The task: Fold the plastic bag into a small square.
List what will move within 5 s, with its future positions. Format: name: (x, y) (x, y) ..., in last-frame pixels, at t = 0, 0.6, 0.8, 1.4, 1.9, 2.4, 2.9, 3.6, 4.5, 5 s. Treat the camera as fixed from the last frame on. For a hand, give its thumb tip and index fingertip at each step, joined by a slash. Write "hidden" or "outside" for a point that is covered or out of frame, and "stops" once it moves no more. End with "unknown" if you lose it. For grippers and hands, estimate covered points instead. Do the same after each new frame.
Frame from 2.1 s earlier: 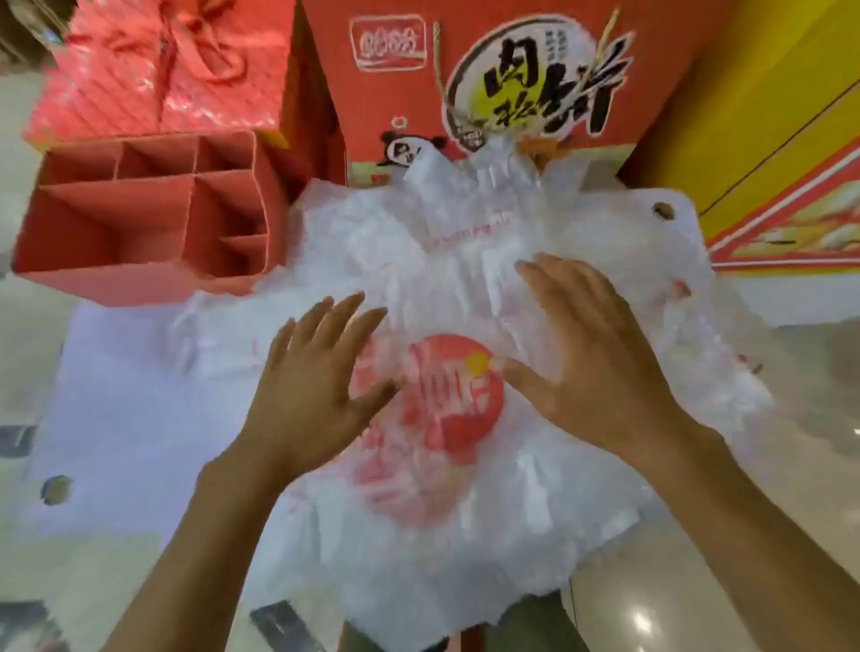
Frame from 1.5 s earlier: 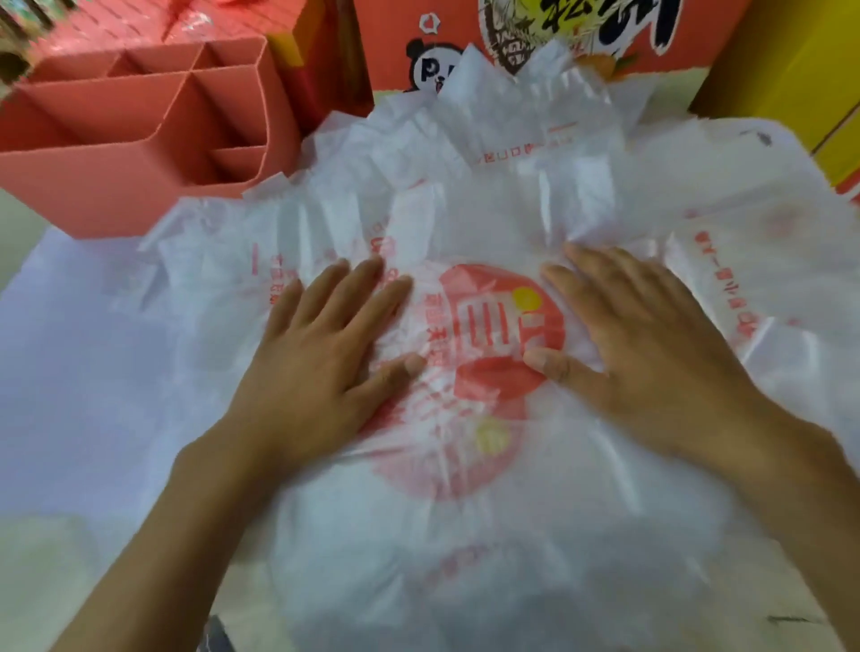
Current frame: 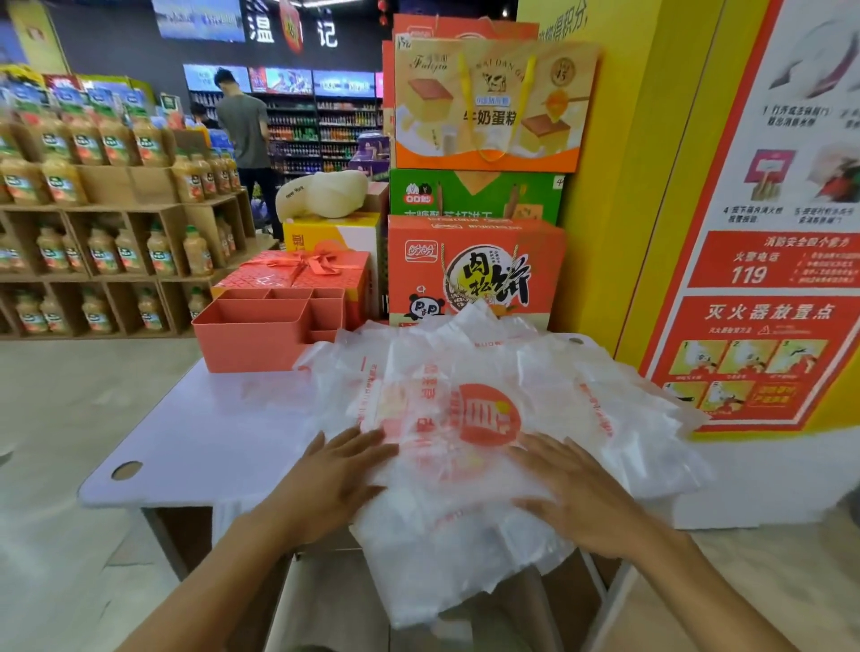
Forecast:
white plastic bag with red logo: (464, 423) (457, 420) (455, 419) (459, 423) (448, 422) (448, 424) (447, 418) (449, 429) (458, 416) (447, 420)
left hand: (388, 483)/(397, 443) (309, 428)/(319, 433) (283, 426)/(305, 422) (407, 460)/(412, 410) (360, 457)/(363, 421) (338, 428)/(331, 441) (382, 418)/(386, 386) (390, 447)/(391, 407) (372, 413)/(378, 377) (410, 443)/(404, 402)
right hand: (514, 497)/(504, 442) (597, 436)/(588, 438) (616, 445)/(601, 426) (511, 447)/(516, 405) (537, 458)/(518, 431) (573, 419)/(554, 431) (514, 419)/(508, 392) (507, 455)/(512, 414) (537, 409)/(535, 379) (474, 448)/(479, 404)

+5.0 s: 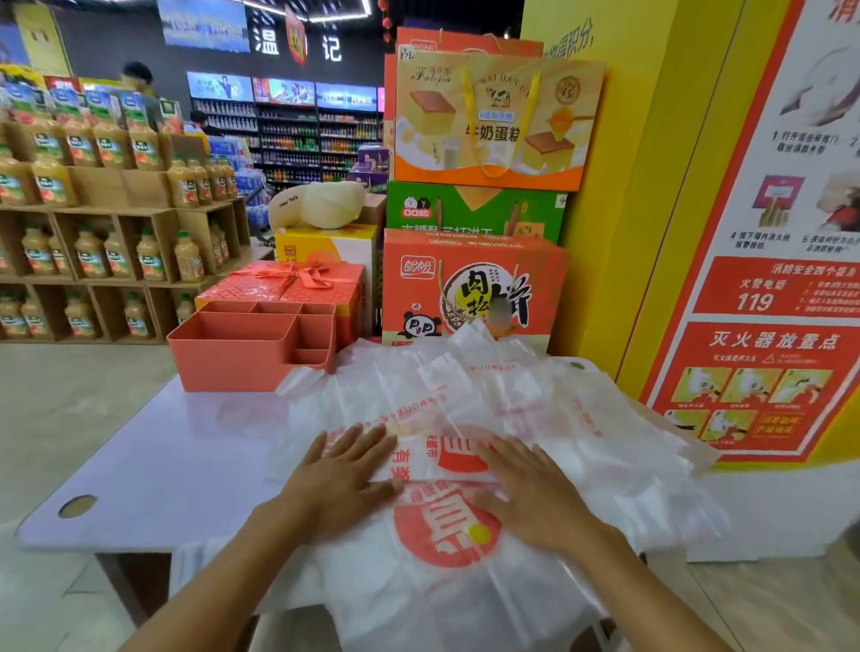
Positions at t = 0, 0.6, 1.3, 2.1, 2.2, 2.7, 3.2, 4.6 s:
white plastic bag with red logo: (441, 454) (436, 447) (429, 442) (415, 446) (414, 444) (415, 431) (440, 381) (435, 413)
left hand: (399, 480)/(394, 432) (356, 460)/(364, 424) (354, 459)/(364, 426) (353, 461)/(352, 421) (353, 457)/(352, 421) (324, 457)/(344, 431) (371, 319)/(382, 286) (401, 457)/(428, 464)
right hand: (469, 488)/(476, 436) (557, 457)/(549, 433) (518, 437)/(507, 404) (453, 480)/(468, 437) (463, 469)/(469, 434) (493, 453)/(474, 426) (480, 483)/(488, 457) (457, 441)/(446, 451)

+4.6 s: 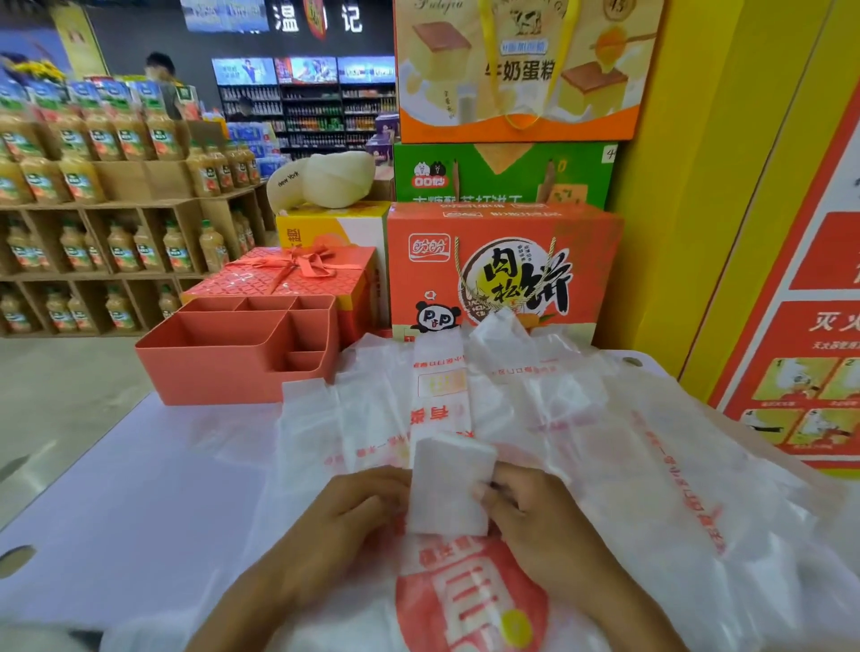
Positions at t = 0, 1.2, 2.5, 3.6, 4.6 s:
white plastic bag with red logo: (445, 444) (426, 439) (430, 468) (418, 467) (278, 466)
white plastic bag with red logo: (470, 591) (470, 591) (470, 591) (470, 591) (471, 531)
left hand: (398, 508)/(433, 518) (407, 475)/(400, 500) (402, 470)/(416, 478) (409, 485)/(412, 424) (284, 486)/(308, 439)
right hand: (475, 481)/(461, 492) (460, 473)/(461, 494) (481, 474)/(447, 455) (457, 489)/(455, 422) (458, 462)/(454, 420)

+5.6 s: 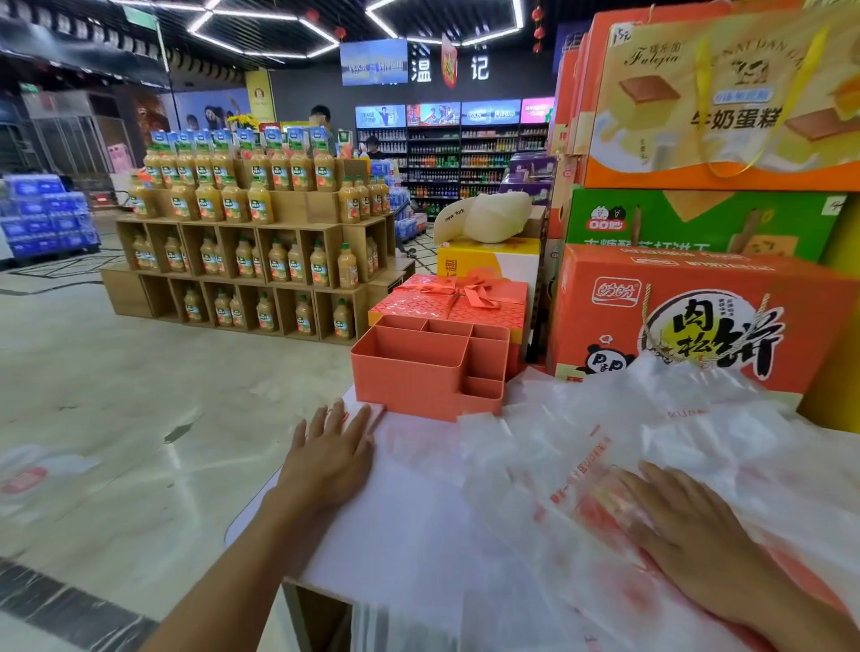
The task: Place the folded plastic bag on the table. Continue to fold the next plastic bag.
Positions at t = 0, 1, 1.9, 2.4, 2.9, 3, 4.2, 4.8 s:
white plastic bag with red logo: (658, 551) (732, 568) (737, 606) (768, 638) (746, 615) (753, 622) (721, 604) (698, 588)
left hand: (366, 432)/(367, 401) outside/(628, 541) (512, 601)/(580, 599) (489, 539)/(505, 528) (551, 603)/(551, 529) (587, 634)/(587, 535) (506, 522)/(500, 474) (594, 609)/(593, 534)
right hand: (636, 516)/(621, 464) (758, 609)/(736, 537) outside outside outside outside outside outside/(756, 568)

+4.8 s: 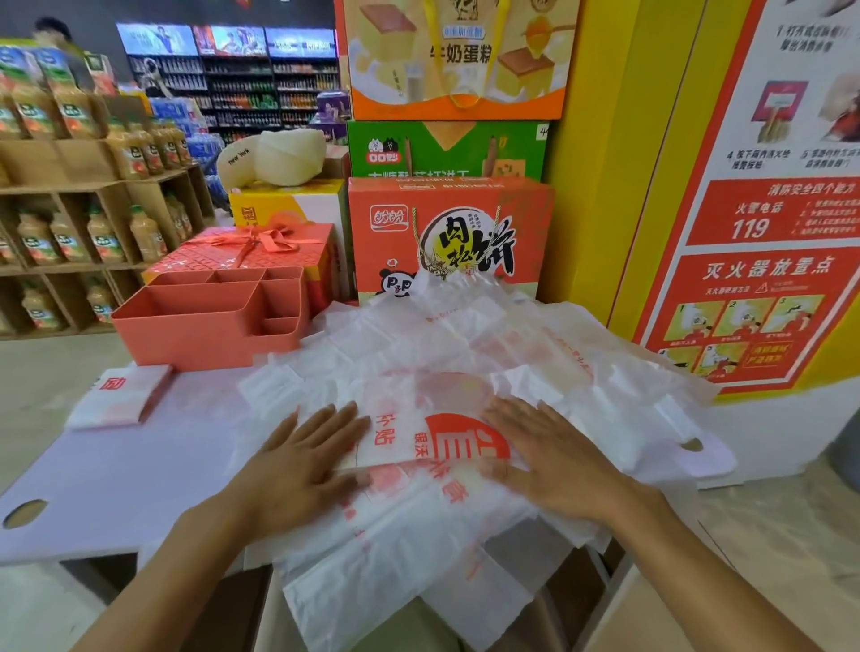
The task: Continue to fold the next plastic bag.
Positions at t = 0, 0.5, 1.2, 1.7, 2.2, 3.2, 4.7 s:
white plastic bag with red logo: (433, 428) (429, 431) (436, 402) (431, 410) (426, 404) (426, 402) (415, 354)
left hand: (363, 469)/(371, 418) (353, 463)/(354, 411) (328, 418)/(335, 367) (365, 452)/(365, 402) (335, 442)/(347, 404) (332, 443)/(343, 404) (309, 343)/(349, 326)
right hand: (480, 461)/(479, 404) (508, 455)/(505, 400) (553, 375)/(549, 346) (462, 438)/(465, 384) (544, 402)/(523, 378) (577, 378)/(553, 349) (515, 375)/(490, 363)

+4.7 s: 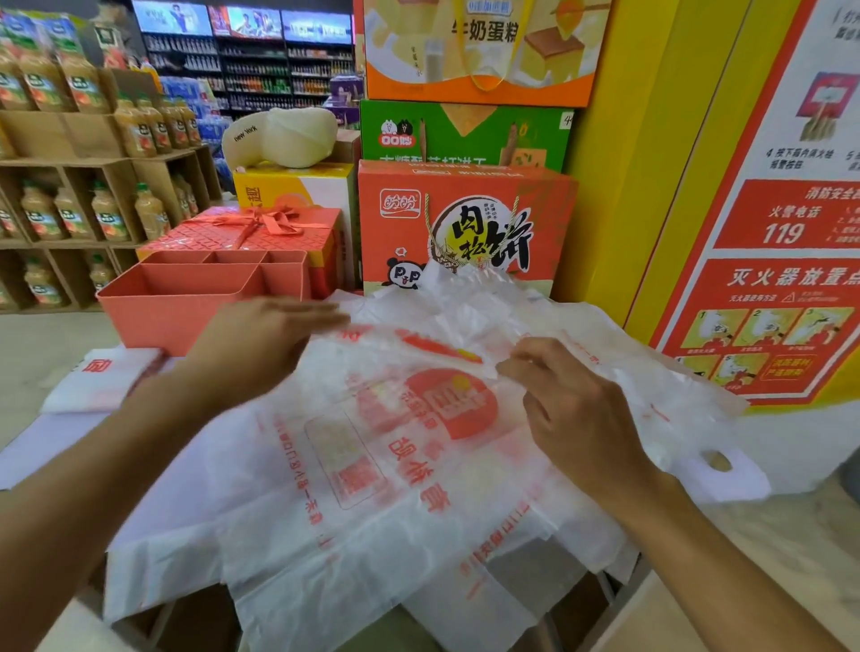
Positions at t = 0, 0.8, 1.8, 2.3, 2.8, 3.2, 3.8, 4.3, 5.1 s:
white plastic bag with red logo: (423, 350) (435, 403) (429, 390) (440, 361) (433, 367) (430, 370) (428, 382) (443, 388) (439, 389)
left hand: (308, 332)/(352, 316) (392, 340)/(416, 328) (358, 454)/(411, 436) (411, 431)/(406, 426) (411, 419)/(390, 426) (395, 415)/(419, 380) (397, 400)/(396, 430) (417, 429)/(412, 406) (408, 402)/(420, 405)
right hand: (532, 379)/(505, 364) (431, 514)/(418, 452) (457, 480)/(434, 427) (459, 417)/(448, 426) (460, 420)/(475, 417) (472, 412)/(454, 372) (456, 416)/(449, 413) (460, 417)/(480, 402) (463, 418)/(453, 401)

